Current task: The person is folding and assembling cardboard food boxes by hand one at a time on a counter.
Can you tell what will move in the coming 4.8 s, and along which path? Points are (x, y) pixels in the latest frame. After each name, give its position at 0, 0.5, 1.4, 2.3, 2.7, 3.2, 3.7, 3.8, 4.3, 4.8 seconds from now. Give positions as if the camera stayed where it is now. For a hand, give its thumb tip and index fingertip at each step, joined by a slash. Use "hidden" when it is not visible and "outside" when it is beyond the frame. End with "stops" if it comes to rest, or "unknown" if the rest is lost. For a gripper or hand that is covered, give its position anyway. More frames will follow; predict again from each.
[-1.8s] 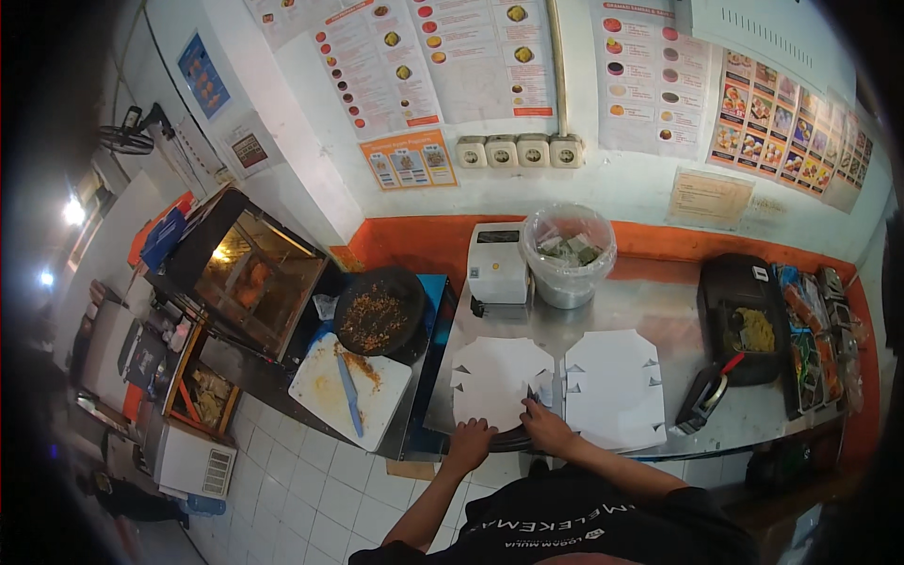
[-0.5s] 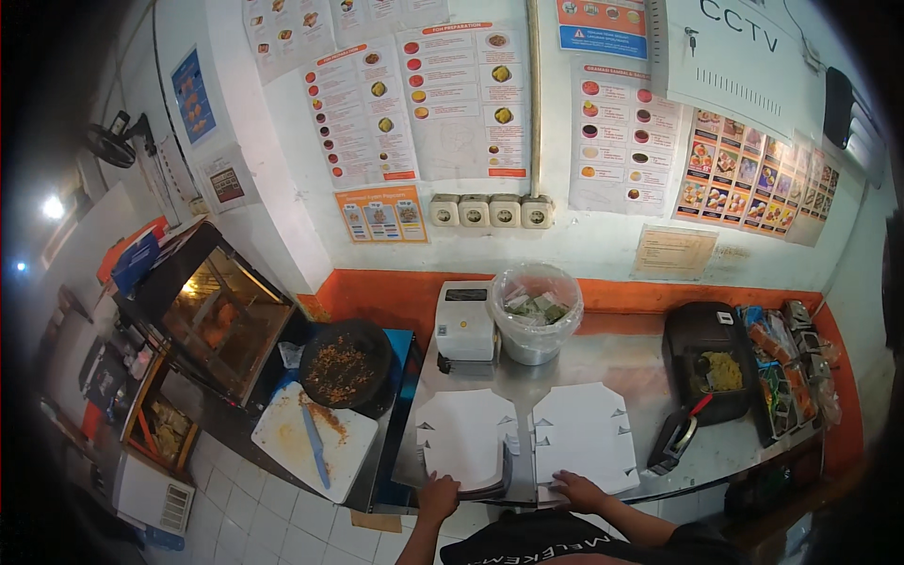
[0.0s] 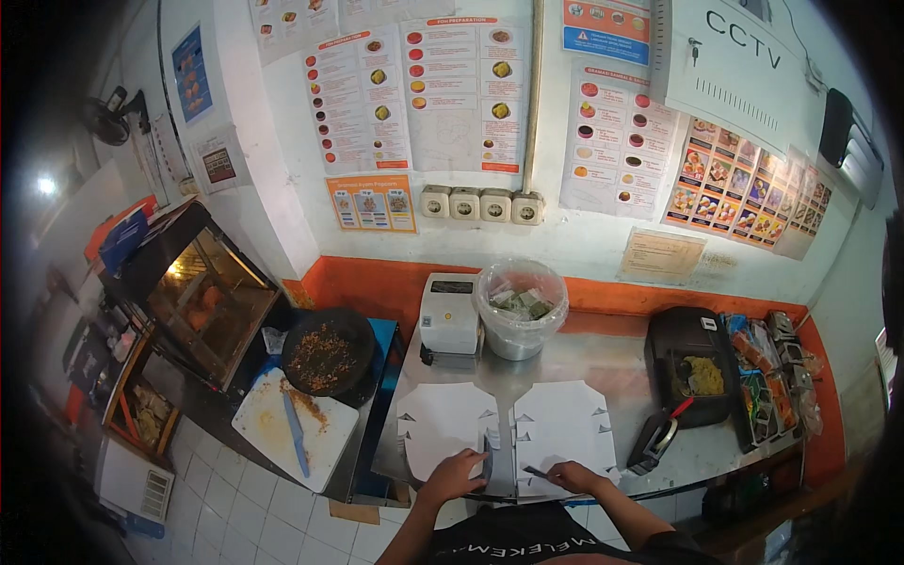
white and navy cardboard box blank: (564, 435) (561, 416) (576, 460) (473, 399) (472, 374) (447, 378) (462, 371) (453, 372) (454, 356) (446, 413)
left hand: (486, 483)/(485, 456) (544, 446)/(550, 430) (571, 461)/(586, 417) (525, 426)/(535, 412) (494, 412)/(512, 406) (490, 413)/(505, 412) (488, 405)/(500, 410) (491, 406)/(503, 407) (501, 424)/(505, 414) (432, 466)/(437, 461)
right hand: (548, 482)/(547, 476) (607, 447)/(595, 445) (581, 462)/(583, 445) (569, 465)/(562, 455) (538, 453)/(525, 435) (519, 435)/(513, 415) (514, 438)/(506, 418) (515, 431)/(509, 411) (504, 422)/(516, 393) (489, 466)/(489, 446)

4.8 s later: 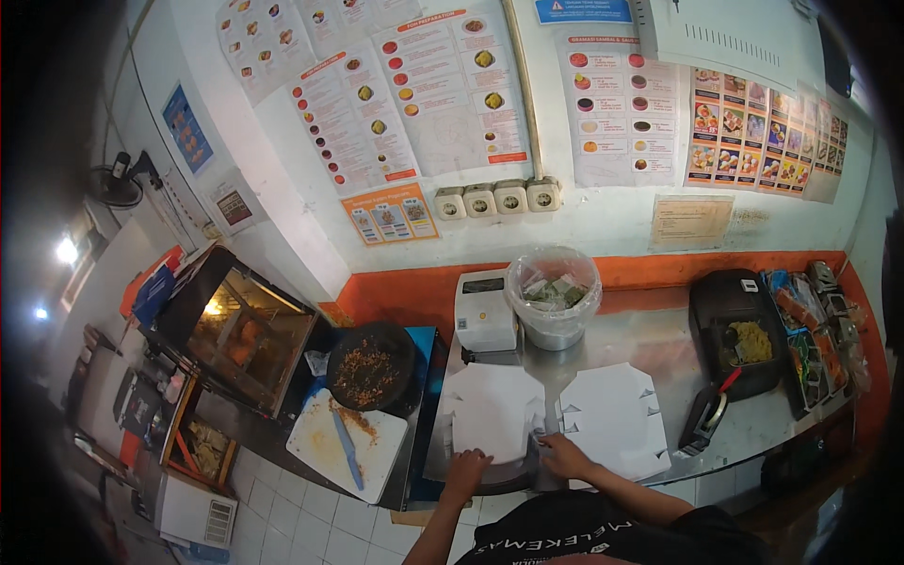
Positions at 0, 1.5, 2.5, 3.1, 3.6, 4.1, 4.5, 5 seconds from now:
white and navy cardboard box blank: (493, 412) (458, 443) stops
white and navy cardboard box blank: (612, 421) (608, 404) (605, 443) (614, 372) (517, 385) (496, 395) (498, 375) (503, 366)
left hand: (484, 466)/(489, 460) (555, 455)/(554, 420) (614, 444)/(631, 408) (627, 451)/(637, 423) (591, 404)/(599, 386) (565, 404)/(585, 395) (549, 400)/(566, 398) (533, 445)/(544, 423)
right hand: (540, 461)/(540, 440) (618, 441)/(613, 438) (634, 447)/(632, 428) (710, 394)/(726, 370) (650, 417)/(660, 395) (601, 418)/(591, 395) (584, 418)/(574, 398) (561, 417)/(568, 396)

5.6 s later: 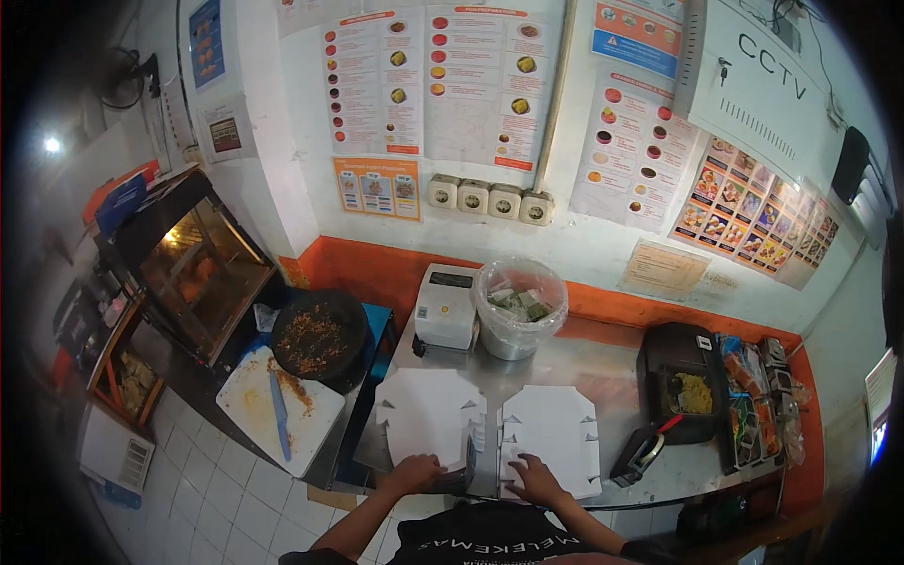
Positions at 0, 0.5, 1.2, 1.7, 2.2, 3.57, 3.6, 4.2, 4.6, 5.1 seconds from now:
white and navy cardboard box blank: (549, 439) (549, 439) (552, 440) (573, 425) (587, 448) (498, 377) (484, 381) (460, 379) (462, 361) (426, 359)
left hand: (441, 474)/(444, 470) (444, 490)/(445, 470) (522, 490)/(527, 456) (534, 446)/(538, 438) (571, 443)/(585, 422) (543, 413)/(552, 395) (540, 412)/(548, 395) (512, 400)/(528, 402) (484, 391)/(500, 401) (491, 395)/(504, 393)
right hand: (508, 485)/(510, 463) (516, 495)/(513, 480) (525, 477)/(528, 475) (578, 452)/(572, 449) (598, 441)/(602, 422) (590, 451)/(597, 436) (587, 452)/(592, 439) (549, 433)/(542, 410) (516, 438)/(511, 406) (509, 412)/(511, 390)

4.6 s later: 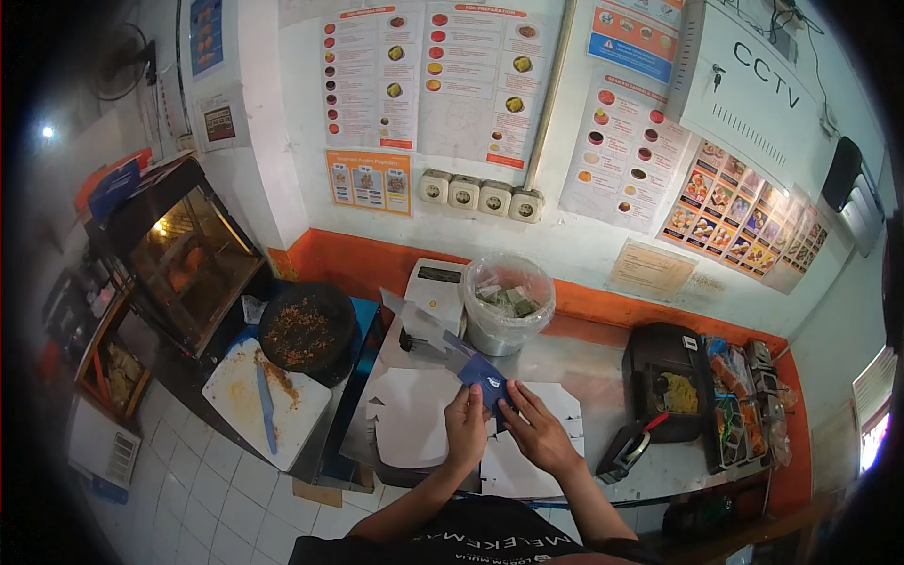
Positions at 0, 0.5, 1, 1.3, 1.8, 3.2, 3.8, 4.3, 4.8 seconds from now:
white and navy cardboard box blank: (449, 353) (413, 351) (424, 369) (418, 405) (420, 417) (489, 435) stops
white and navy cardboard box blank: (525, 449) (525, 449) (525, 449) (525, 449) (525, 449) (645, 466) (674, 466) (694, 410) (624, 426)
left hand: (470, 385)/(486, 394) (477, 389)/(490, 387) (436, 453)/(430, 406) (393, 457)/(398, 451) (409, 486)/(406, 466) (514, 471)/(521, 467) (559, 472)/(572, 434) (576, 482)/(585, 455) (531, 432)/(538, 424)
right hand: (502, 432)/(497, 400) (495, 405)/(497, 384) (445, 428)/(469, 405) (434, 450)/(440, 439) (440, 458)/(457, 440) (594, 462)/(591, 458) (576, 477)/(580, 457) (633, 434)/(649, 408) (589, 465)/(603, 448)

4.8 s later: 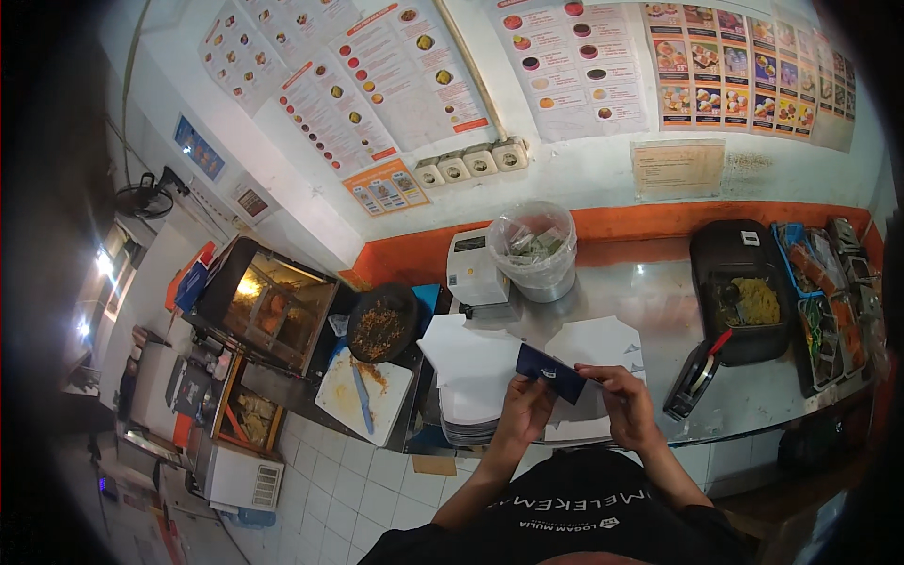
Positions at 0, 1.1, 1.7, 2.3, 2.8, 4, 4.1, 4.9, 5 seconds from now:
white and navy cardboard box blank: (501, 370) (476, 374) (477, 371) (466, 365) (470, 376) (459, 381) stops
white and navy cardboard box blank: (600, 353) (600, 353) (600, 353) (600, 353) (600, 353) (600, 353) (600, 353) (584, 372) (585, 367)
left hand: (538, 377)/(544, 367) (472, 431)/(476, 427) (464, 429)/(469, 423) (458, 430)/(462, 424) (473, 453)/(469, 427) (506, 425)/(493, 401) (514, 421)/(505, 399) (570, 419)/(551, 387) (566, 412)/(546, 384)
right hand: (587, 408)/(587, 390) (509, 405)/(517, 395) (495, 405)/(503, 400) (492, 409)/(492, 407) (492, 429)/(492, 415) (587, 445)/(585, 425) (586, 440)/(584, 425) (581, 407)/(585, 404) (582, 401)/(584, 397)

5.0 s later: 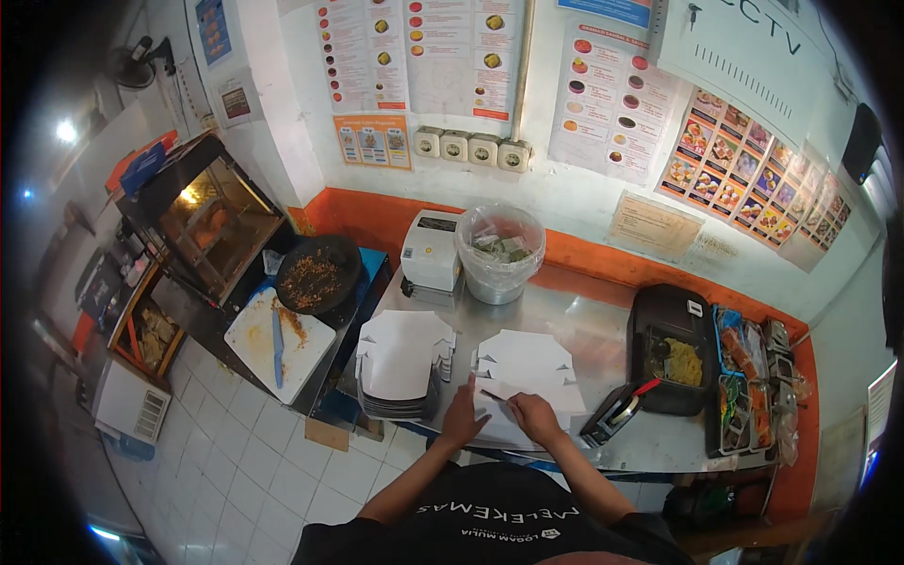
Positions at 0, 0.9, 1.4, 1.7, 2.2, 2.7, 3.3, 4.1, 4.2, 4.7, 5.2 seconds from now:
white and navy cardboard box blank: (527, 374) (553, 417) (557, 414) (547, 369) (487, 351) (425, 329) (395, 317) (405, 351) stops
left hand: (490, 414)/(476, 381) (541, 416)/(554, 394) (555, 425)/(571, 382) (547, 453)/(562, 440) (516, 385)/(523, 367) (475, 352)/(491, 359) (397, 385)/(395, 362) (387, 427)/(386, 403) (386, 427)/(384, 403) (385, 418)/(388, 405) (410, 409)/(416, 382)
right hand: (510, 406)/(513, 403) (565, 414)/(566, 395) (575, 406)/(589, 379) (620, 387)/(636, 366) (567, 405)/(583, 390) (500, 378)/(496, 352) (426, 365)/(443, 343) (419, 415)/(417, 399) (420, 416)/(419, 404) (437, 422)/(444, 397) (507, 447)/(509, 434)

